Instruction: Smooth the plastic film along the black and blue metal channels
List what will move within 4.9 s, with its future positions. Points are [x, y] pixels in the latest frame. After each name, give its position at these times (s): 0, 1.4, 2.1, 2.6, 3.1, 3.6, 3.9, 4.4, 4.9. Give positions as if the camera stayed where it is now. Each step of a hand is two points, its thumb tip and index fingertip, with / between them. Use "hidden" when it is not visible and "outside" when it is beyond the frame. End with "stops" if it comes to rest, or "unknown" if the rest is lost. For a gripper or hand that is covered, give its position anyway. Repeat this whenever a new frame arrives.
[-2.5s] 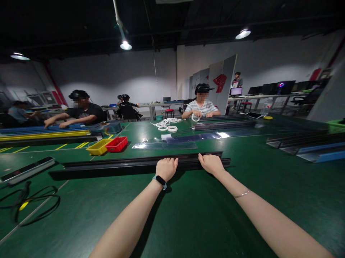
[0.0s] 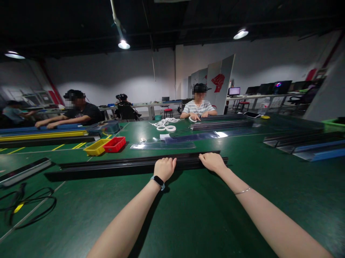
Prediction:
long black metal channel: [141, 166] [141, 166] [141, 166] [141, 165] [142, 165] [148, 163] [142, 164] [138, 165] [137, 165]
left hand: [176, 161]/[171, 164] [176, 161]/[171, 164] [176, 161]/[171, 164] [176, 161]/[171, 164] [176, 161]/[172, 164] [188, 158]/[185, 160] [207, 156]/[204, 157] [206, 158]/[201, 160] [208, 160]/[207, 157]
right hand: [200, 155]/[205, 161] [201, 155]/[205, 162] [200, 155]/[206, 162] [200, 154]/[206, 162] [204, 153]/[209, 160] [206, 154]/[211, 162] [207, 154]/[211, 161] [207, 154]/[211, 160] [211, 154]/[215, 160]

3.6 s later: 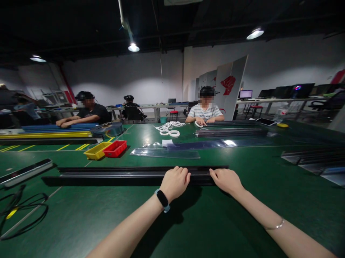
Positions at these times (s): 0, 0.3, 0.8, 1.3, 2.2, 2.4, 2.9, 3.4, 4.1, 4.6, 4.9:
long black metal channel: [144, 176] [138, 176] [134, 177] [133, 177] [133, 178] [132, 177] stops
left hand: [189, 175]/[186, 176] [211, 174]/[207, 174] [210, 176]/[205, 177] [212, 179]/[211, 173] [215, 180]/[209, 178] [214, 181]/[209, 178] [214, 181]/[209, 178] [213, 179]/[207, 177] [214, 179]/[207, 176] [218, 179]/[205, 176] [218, 179]/[205, 176]
right hand: [210, 170]/[216, 179] [212, 170]/[216, 178] [212, 170]/[217, 177] [217, 171]/[221, 177] [217, 171]/[221, 177] [217, 170]/[221, 177] [217, 171]/[220, 176] [216, 170]/[220, 176] [220, 169]/[224, 174] [222, 170]/[224, 172] [224, 170]/[223, 166]

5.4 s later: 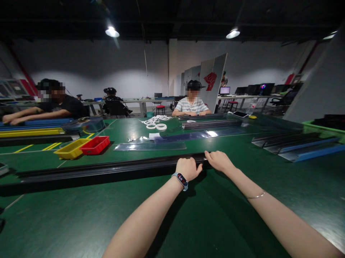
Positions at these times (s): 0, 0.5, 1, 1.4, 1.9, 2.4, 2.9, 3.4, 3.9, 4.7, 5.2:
long black metal channel: [115, 172] [115, 172] [115, 172] [115, 172] [115, 172] [116, 172] [117, 172] [121, 171] [125, 170] [133, 169] [135, 169]
left hand: [203, 165]/[192, 164] [203, 165]/[192, 164] [203, 165]/[192, 165] [203, 165]/[192, 164] [203, 166]/[192, 164] [203, 166]/[192, 164] [201, 164]/[192, 162] [194, 161]/[184, 163] stops
right hand: [208, 157]/[207, 153] [208, 157]/[207, 153] [209, 157]/[207, 154] [208, 157]/[207, 154] [208, 158]/[206, 154] [203, 157]/[205, 158] [204, 158]/[204, 157] [208, 156]/[211, 160] [206, 155]/[211, 159] [210, 154]/[215, 160] [208, 145]/[209, 154]

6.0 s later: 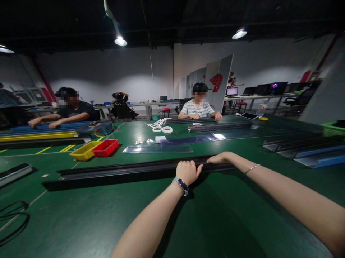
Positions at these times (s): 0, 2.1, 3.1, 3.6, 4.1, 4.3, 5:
left hand: [202, 166]/[192, 167] [162, 173]/[156, 173] stops

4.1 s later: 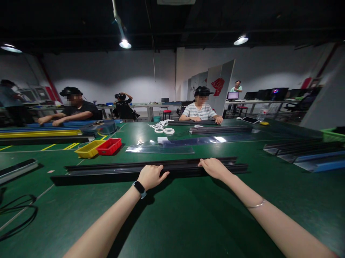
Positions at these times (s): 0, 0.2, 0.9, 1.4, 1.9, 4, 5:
long black metal channel: [151, 171] [150, 171] [152, 171] [153, 171] [158, 171] [162, 171] [162, 171]
left hand: [168, 173]/[160, 172] [168, 173]/[160, 172] [168, 172]/[160, 172] [169, 172]/[162, 172] [175, 173]/[167, 172] [170, 169]/[163, 172] [170, 169]/[164, 172]

